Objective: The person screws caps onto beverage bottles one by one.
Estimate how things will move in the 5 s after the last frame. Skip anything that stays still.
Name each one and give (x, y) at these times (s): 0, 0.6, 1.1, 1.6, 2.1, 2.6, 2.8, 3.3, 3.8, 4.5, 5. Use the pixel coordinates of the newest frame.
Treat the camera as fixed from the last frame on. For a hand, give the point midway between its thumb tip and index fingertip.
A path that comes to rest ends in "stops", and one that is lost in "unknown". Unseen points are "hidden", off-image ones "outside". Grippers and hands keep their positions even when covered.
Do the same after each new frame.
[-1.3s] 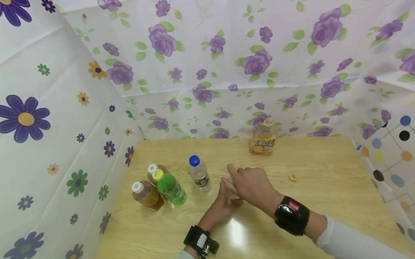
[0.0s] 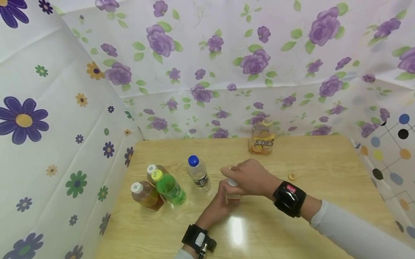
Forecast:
clear bottle with red and white label: (233, 194) (232, 195) (231, 197) (233, 197) (231, 194) (231, 191) (230, 192) (228, 191) (228, 189) (220, 191) (209, 196)
wide white bottle cap: (232, 181) (232, 181) (235, 186) (235, 187) (234, 181) (233, 177) (230, 177) (227, 176) (223, 177) (218, 178) (206, 183)
left hand: (234, 188) (234, 188) (234, 192) (236, 191) (235, 187) (234, 184) (233, 185) (232, 184) (232, 186) (223, 188) (212, 190)
right hand: (226, 179) (225, 179) (228, 184) (230, 182) (229, 176) (227, 173) (224, 174) (220, 175) (220, 173) (245, 150) (266, 138)

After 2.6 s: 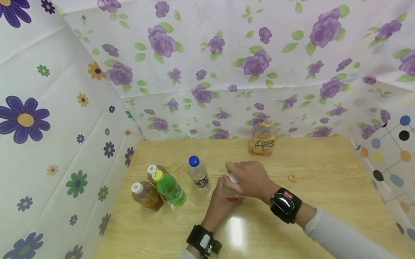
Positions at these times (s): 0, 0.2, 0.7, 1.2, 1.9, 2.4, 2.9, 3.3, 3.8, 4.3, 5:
clear bottle with red and white label: (231, 192) (230, 193) (229, 192) (228, 190) (220, 191) (210, 197) (201, 194) (199, 194) (197, 196) (194, 188) (194, 190)
wide white bottle cap: (233, 178) (231, 178) (228, 177) (223, 178) (219, 179) (206, 184) (195, 180) (194, 183) (192, 187) (190, 178) (188, 179)
wide clear bottle with yellow-orange label: (262, 140) (262, 140) (262, 140) (262, 140) (262, 140) (262, 140) (263, 139) (263, 139) (265, 143) (267, 144) (268, 147)
left hand: (235, 185) (234, 185) (232, 185) (233, 186) (223, 188) (212, 191) (204, 191) (202, 192) (198, 192) (192, 186) (195, 191)
right hand: (227, 174) (224, 175) (220, 176) (221, 173) (245, 151) (266, 139) (267, 133) (266, 132) (267, 136) (270, 139) (272, 141)

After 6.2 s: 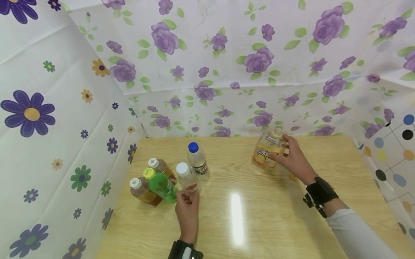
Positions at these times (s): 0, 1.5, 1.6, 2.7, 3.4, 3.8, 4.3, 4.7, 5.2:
wide clear bottle with yellow-orange label: (269, 150) (257, 166) (256, 168) (239, 191) (237, 191) stops
left hand: (193, 191) (225, 191) (225, 190) (228, 189) stops
right hand: (273, 143) (259, 158) (258, 160) (241, 183) (239, 183) (241, 185) (250, 178) (256, 173) (272, 167)

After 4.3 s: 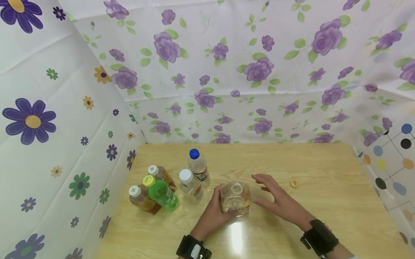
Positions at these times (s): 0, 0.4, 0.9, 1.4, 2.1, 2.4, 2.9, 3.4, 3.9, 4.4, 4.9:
small orange bottle cap: (294, 184) (294, 184) hidden hidden hidden hidden (290, 176) (279, 173) (251, 177) (239, 186) (239, 187)
right hand: (250, 186) (257, 181) (272, 174) (280, 174) (283, 180) (283, 176) (278, 171) (266, 171) (245, 178) (232, 187) (234, 185)

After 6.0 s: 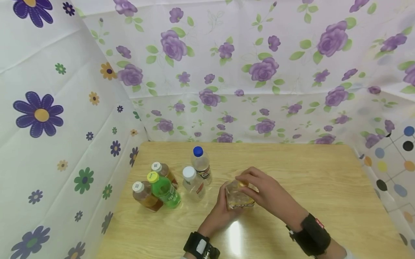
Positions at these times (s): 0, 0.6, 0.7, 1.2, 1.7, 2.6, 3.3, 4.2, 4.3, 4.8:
right hand: (235, 184) (235, 184) (235, 184) (233, 183) (235, 184) (232, 182) (238, 182) (238, 175) (236, 175) (234, 183)

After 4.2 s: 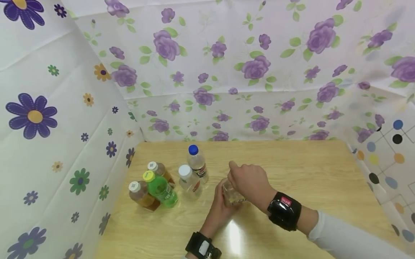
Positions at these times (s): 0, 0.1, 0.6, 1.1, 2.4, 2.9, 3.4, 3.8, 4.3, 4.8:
wide clear bottle with yellow-orange label: (235, 192) (234, 192) (234, 192) (232, 209) (232, 184) stops
left hand: (231, 188) (230, 188) (229, 188) (229, 195) (228, 179) stops
right hand: (233, 172) (232, 172) (230, 180) (238, 185) (232, 168) (233, 171) (227, 171) (228, 169) (229, 172) (231, 167)

